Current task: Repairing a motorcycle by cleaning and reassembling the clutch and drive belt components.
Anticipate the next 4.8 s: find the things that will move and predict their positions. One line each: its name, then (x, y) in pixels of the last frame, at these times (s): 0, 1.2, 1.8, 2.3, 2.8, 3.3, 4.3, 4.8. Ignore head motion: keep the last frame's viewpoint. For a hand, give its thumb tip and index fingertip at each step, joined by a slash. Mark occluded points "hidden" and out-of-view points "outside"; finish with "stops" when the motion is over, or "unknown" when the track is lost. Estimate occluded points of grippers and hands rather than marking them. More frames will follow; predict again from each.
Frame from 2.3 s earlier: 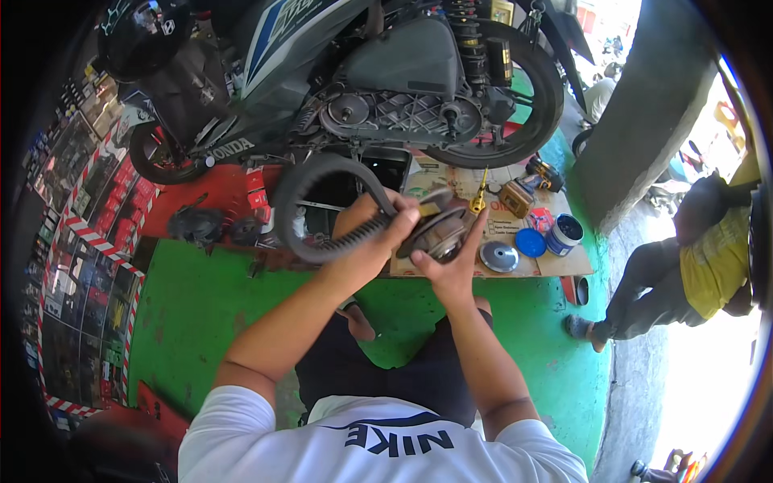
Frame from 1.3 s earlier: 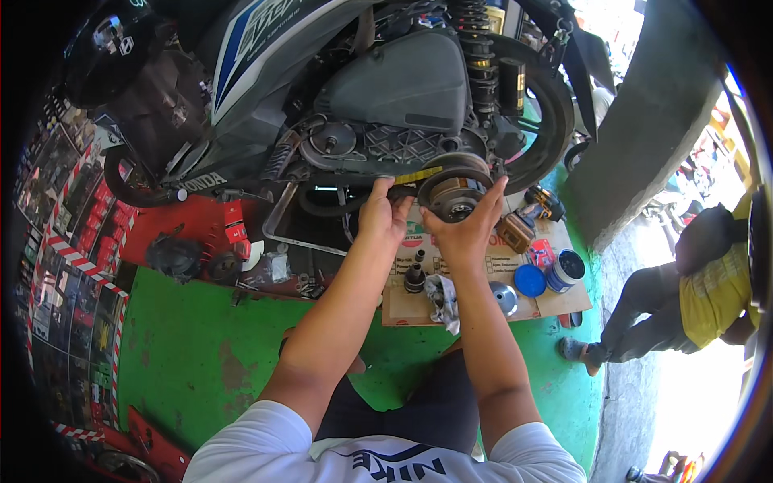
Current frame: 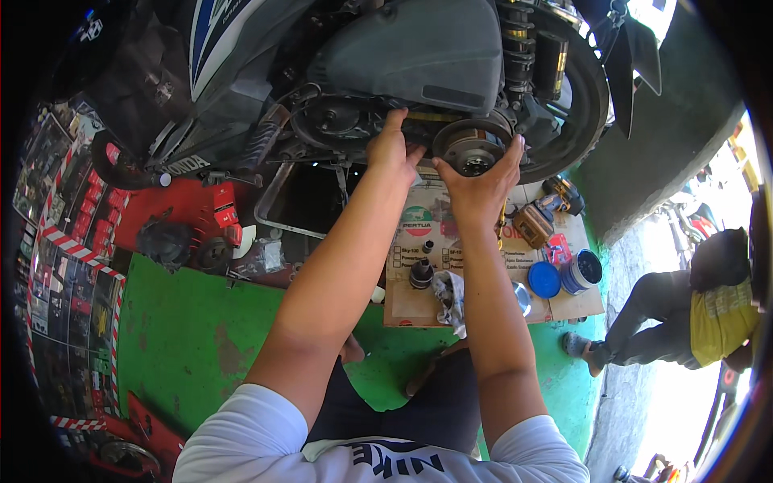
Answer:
black toothed drive belt: (368, 130) (358, 135) (377, 133) (362, 135) (363, 141) (390, 142) stops
left hand: (401, 110)/(406, 122) (399, 106)/(398, 128) (396, 109)/(387, 123) (413, 170)/(400, 167) (351, 315)/(350, 294) (373, 388)/(367, 391) outside/(475, 475) (243, 270)/(233, 271)
right hand: (443, 165)/(518, 139) (426, 185)/(451, 153) (424, 137)/(417, 103) (419, 130)/(414, 94) (412, 154)/(394, 124) (502, 304)/(529, 272) stops

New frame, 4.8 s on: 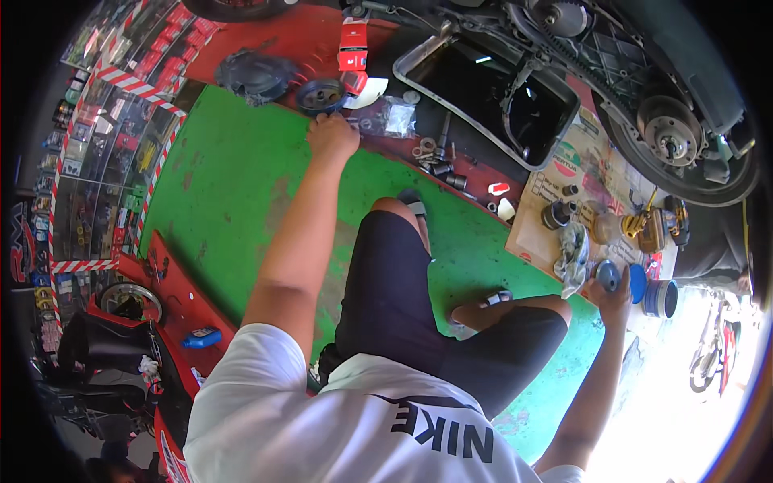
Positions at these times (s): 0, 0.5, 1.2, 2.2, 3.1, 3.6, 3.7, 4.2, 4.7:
black toothed drive belt: (580, 70) (580, 70) (580, 70) (580, 70) (580, 70) (593, 84) (595, 87) (610, 88) (610, 88)
left hand: (352, 123)/(337, 122) (367, 109)/(369, 114) (359, 124)/(360, 126) (525, 15)/(525, 15) (536, 13)/(530, 18) (550, 28)/(542, 28) (550, 35)/(543, 32) (550, 29)/(547, 25) (529, 10)/(528, 13)

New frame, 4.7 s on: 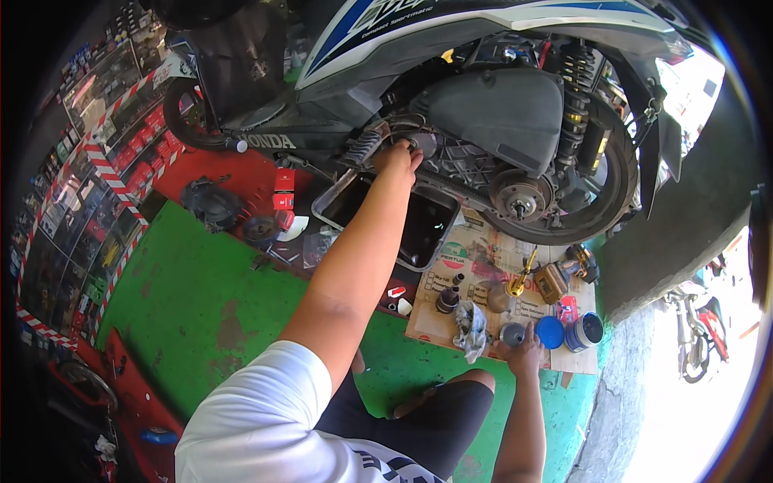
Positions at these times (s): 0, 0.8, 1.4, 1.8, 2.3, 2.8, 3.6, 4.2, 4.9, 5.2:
silver finned pulley face: (512, 334) (524, 311) (471, 318) (379, 340) (355, 343) (371, 334) (378, 351) (374, 352) (368, 333) (367, 330)
dirty white rag: (470, 330) (470, 330) (470, 330) (470, 330) (467, 329) (464, 346) (408, 336) (399, 322) (399, 358) (418, 335)
left hand: (405, 142)/(405, 145) (415, 177)/(421, 180) (443, 378)/(454, 288) (389, 374)/(392, 309) (335, 340)/(371, 309) (339, 305)/(392, 300) (365, 326)/(402, 318) (363, 328)/(395, 323) (332, 295)/(376, 290) unknown
right hand: (498, 346)/(533, 324) (498, 326)/(562, 301) (499, 352)/(494, 281) (437, 334)/(453, 313) (478, 320)/(476, 316) (468, 338)/(472, 331) (402, 340)/(404, 325) (400, 341)/(400, 323) (386, 369)/(385, 351) (420, 352)/(427, 332)

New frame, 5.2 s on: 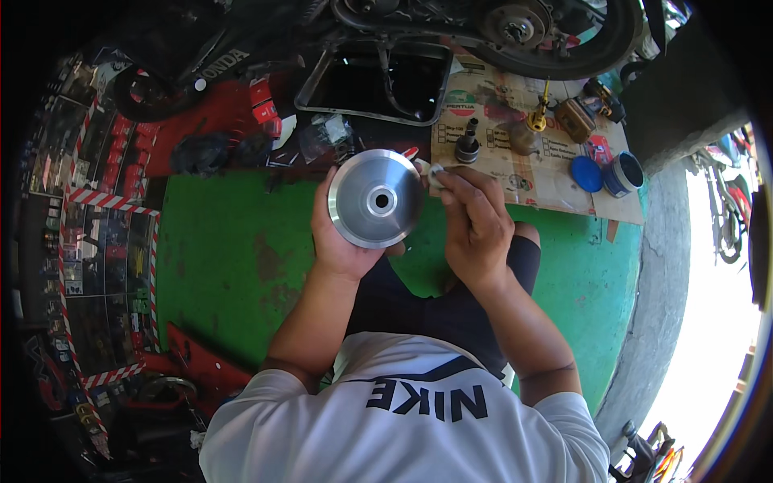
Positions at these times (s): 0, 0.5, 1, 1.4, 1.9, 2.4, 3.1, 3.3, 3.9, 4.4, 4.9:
black toothed drive belt: (417, 28) (417, 28) (417, 28) (417, 28) (417, 28) (417, 28) (417, 28) (417, 28) (419, 19) (430, 15) (420, 21)
silver finned pulley face: (380, 195) (380, 192) (355, 159) (369, 24) (377, 8) (377, 7) (380, 8) (373, 8) (355, 14) (362, 16) (364, 14)
dirty white rag: (435, 180) (405, 232) (534, 173) (539, 172) (536, 170) (537, 171) (527, 169) stops
right hand: (445, 204)/(446, 176) (417, 247)/(403, 232) (525, 179)/(526, 174) (529, 194)/(525, 180) (532, 193)/(524, 175) (531, 194)/(525, 177) (505, 149)/(508, 116) (459, 56)/(453, 19) (432, 23)/outside stops

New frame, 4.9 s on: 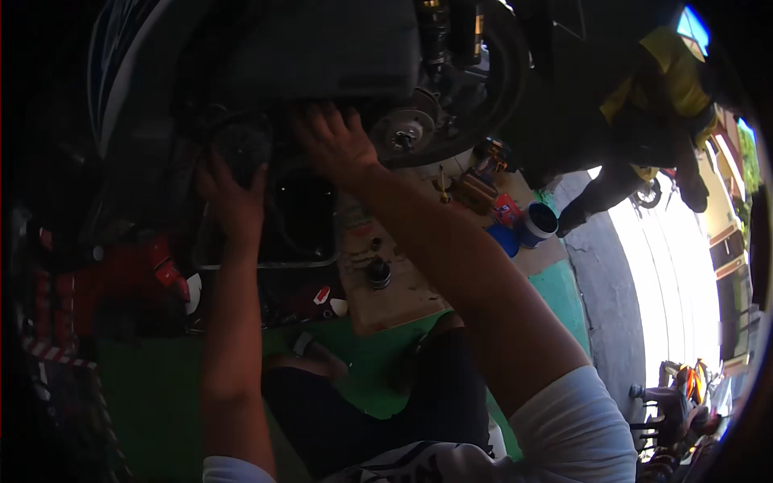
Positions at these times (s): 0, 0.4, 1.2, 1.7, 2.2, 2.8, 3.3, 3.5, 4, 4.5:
black toothed drive belt: (302, 151) (305, 150) (299, 148) (303, 151) (300, 149) (301, 145) (300, 151) (297, 154) (294, 157) (321, 152)
silver finned pulley face: (242, 150) (250, 143) (249, 142) (237, 138) (237, 138) (237, 138) (254, 140) stops
left hand: (262, 168)/(216, 145) (276, 157)/(221, 145) (273, 148)/(222, 145) (290, 156)/(279, 125) (289, 151)/(288, 112) (288, 145)/(281, 112) (266, 164)/(226, 135) (266, 166)/(225, 136) (261, 160)/(223, 130) (190, 292)/(182, 283)
right hand: (310, 144)/(294, 109) (317, 138)/(304, 98) (319, 145)/(300, 109) (315, 140)/(295, 106) (315, 138)/(296, 102) (320, 133)/(302, 100) (315, 138)/(301, 103) (313, 141)/(295, 107) (312, 137)/(291, 106) (428, 245)/(423, 231)

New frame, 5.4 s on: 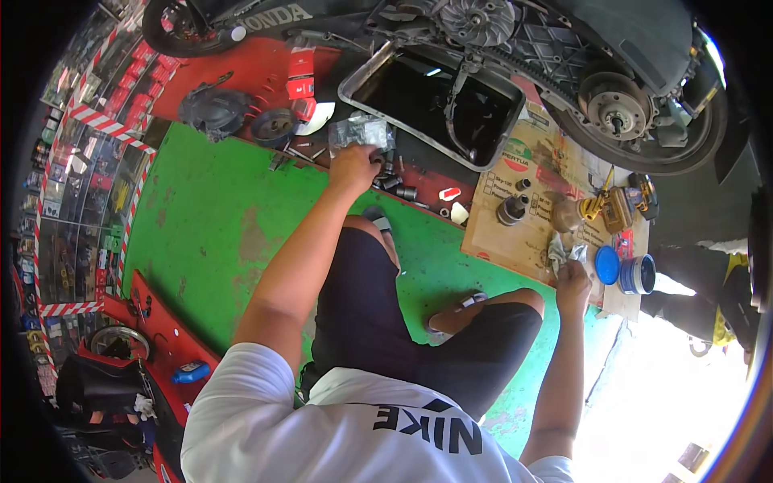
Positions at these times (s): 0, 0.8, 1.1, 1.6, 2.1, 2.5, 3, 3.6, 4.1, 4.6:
small metal nut: hidden hidden (399, 114) (460, 28) (461, 25) (459, 22) (463, 22) (473, 20) stops
left hand: (373, 164)/(375, 153) (369, 168)/(364, 160) (399, 119)/(391, 117) (458, 25)/(451, 24) (471, 30)/(456, 24) (472, 29)/(457, 20) (474, 28)/(460, 22) (457, 57)/(444, 47) (360, 167)/(358, 164) (361, 166)/(359, 164)

